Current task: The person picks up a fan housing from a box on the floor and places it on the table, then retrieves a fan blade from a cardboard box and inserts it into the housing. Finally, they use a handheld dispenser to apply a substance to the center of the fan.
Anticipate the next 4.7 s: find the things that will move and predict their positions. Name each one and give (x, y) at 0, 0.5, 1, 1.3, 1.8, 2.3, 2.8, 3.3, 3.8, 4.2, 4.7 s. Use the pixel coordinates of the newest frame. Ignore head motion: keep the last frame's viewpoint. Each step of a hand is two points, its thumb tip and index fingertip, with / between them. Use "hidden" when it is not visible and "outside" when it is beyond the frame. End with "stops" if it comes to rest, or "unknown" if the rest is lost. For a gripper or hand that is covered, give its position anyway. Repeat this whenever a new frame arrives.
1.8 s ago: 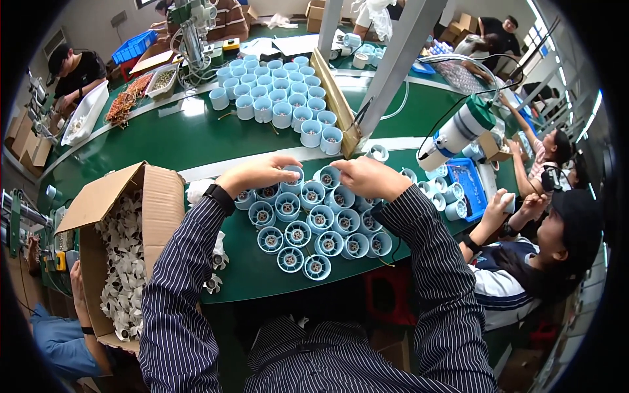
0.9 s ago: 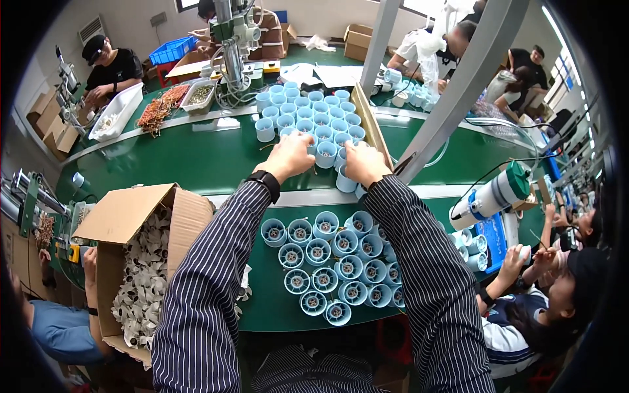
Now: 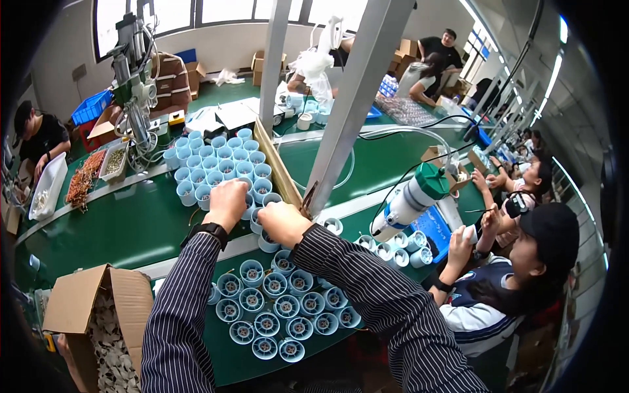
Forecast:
pair of light blue fan housings: (244, 204) (236, 219) (213, 259) (210, 274) (232, 268) stops
pair of light blue fan housings: (263, 231) (267, 243) (268, 261) stops
light blue fan housing: (272, 201) (272, 201) (236, 234) (237, 247) (251, 238) (255, 246) stops
left hand: (239, 195)/(242, 192) (230, 211)/(235, 207) (207, 253)/(217, 248) (204, 267)/(213, 263) (237, 244)/(235, 232) (236, 245)/(231, 232) (278, 312)/(263, 292) (331, 373)/(329, 359) (335, 369)/(336, 354) (344, 364)/(348, 348) (344, 364)/(349, 348)
right hand: (273, 226)/(270, 223) (277, 232)/(272, 230) (242, 227)/(241, 218) (246, 232)/(250, 230) (246, 232)/(245, 230) (257, 227)/(255, 222) (276, 220)/(276, 216) (268, 229)/(283, 225) (269, 231)/(286, 226) (262, 235)/(273, 232) (326, 238)/(325, 225)

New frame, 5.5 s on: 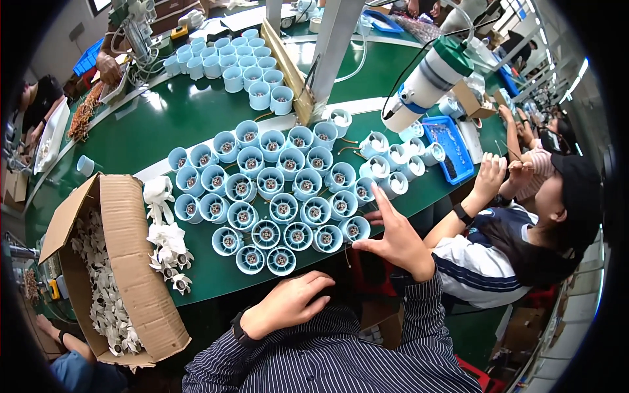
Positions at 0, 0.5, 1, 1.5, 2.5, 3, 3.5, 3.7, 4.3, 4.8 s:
white glue dispenser with green cap: (428, 84) (428, 84) (431, 84) (418, 98) (422, 124) (407, 143) (406, 146) (406, 146) (408, 151) (406, 154)
left hand: (327, 301)/(333, 283) (283, 309)/(286, 295) (249, 288)/(250, 287) (246, 286)/(247, 286) stops
right hand: (355, 246)/(375, 183) (362, 238)/(380, 190) (422, 103)/(422, 86) (415, 114)/(401, 90) (385, 148)/(390, 118) (386, 160)/(394, 133) (388, 162)/(395, 136) (389, 163)/(396, 136) (390, 165)/(398, 138) (393, 172)/(398, 139)

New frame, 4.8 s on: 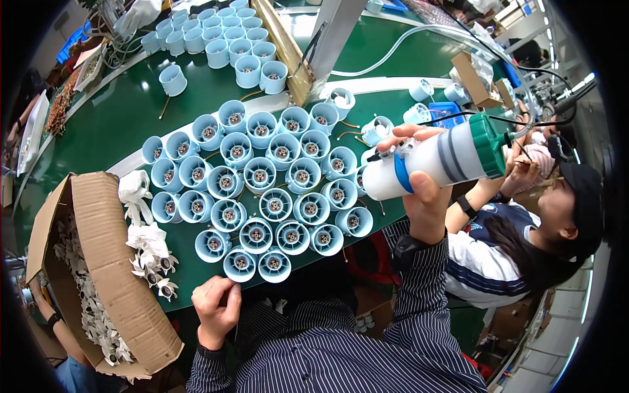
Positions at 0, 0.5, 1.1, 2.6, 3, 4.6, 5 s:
white glue dispenser with green cap: (434, 160) (406, 162) (408, 164) (426, 200) (425, 199) (404, 128) (410, 129)
right hand: (411, 174)/(415, 133) (379, 181)/(385, 141) (382, 184)/(387, 142) (405, 223)/(411, 178) (404, 222)/(410, 176) (374, 137)/(384, 106) (386, 136)/(395, 102)

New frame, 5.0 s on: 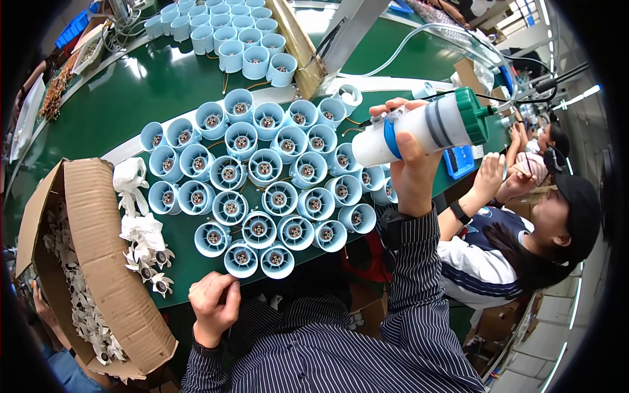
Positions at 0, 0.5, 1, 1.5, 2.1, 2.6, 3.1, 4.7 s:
white glue dispenser with green cap: (420, 129) (454, 167) (452, 168) (453, 170) (441, 197) (402, 215) (400, 214) (387, 178)
right hand: (397, 135)/(406, 102) (431, 171)/(443, 143) (426, 171)/(441, 146) (429, 173)/(442, 148) (420, 221)/(426, 167) (373, 249)/(383, 190) (372, 246)/(381, 191) (359, 199)/(372, 150)

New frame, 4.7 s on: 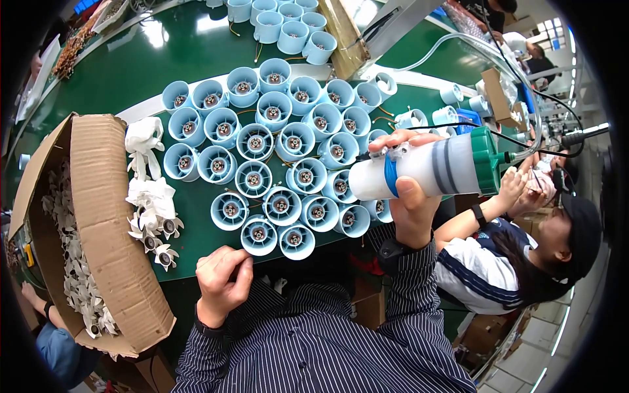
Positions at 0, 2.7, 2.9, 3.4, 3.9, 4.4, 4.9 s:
white glue dispenser with green cap: (425, 168) (439, 95) (426, 91) (425, 91) (430, 92) (439, 69) (429, 71)
right hand: (398, 184)/(410, 139) (410, 94)/(420, 65) (399, 92)/(407, 67) (394, 92)/(404, 68) (401, 93)/(411, 68) (408, 66)/(423, 47) (401, 66)/(414, 50)

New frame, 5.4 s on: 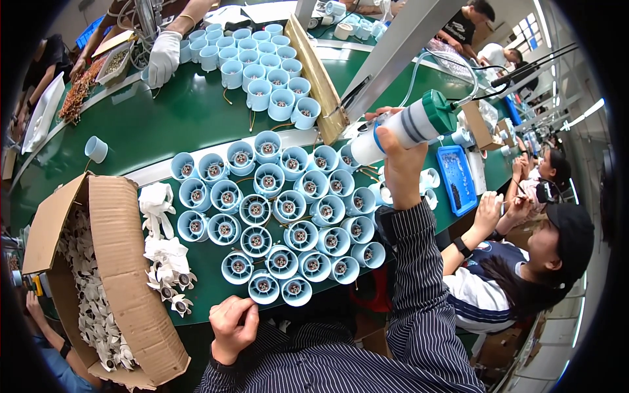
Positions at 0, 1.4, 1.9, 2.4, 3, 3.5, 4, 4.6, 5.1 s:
white glue dispenser with green cap: (404, 129) (380, 121) (377, 123) (378, 124) (368, 147) (370, 148) (381, 144) (348, 117) (345, 118)
right hand: (377, 130)/(389, 111) (349, 127)/(362, 103) (348, 128)/(361, 105) (349, 128)/(363, 104) (335, 160)/(349, 128) (336, 160)/(350, 128) (350, 154)/(362, 118) (316, 127)/(329, 99) (315, 127)/(328, 100)

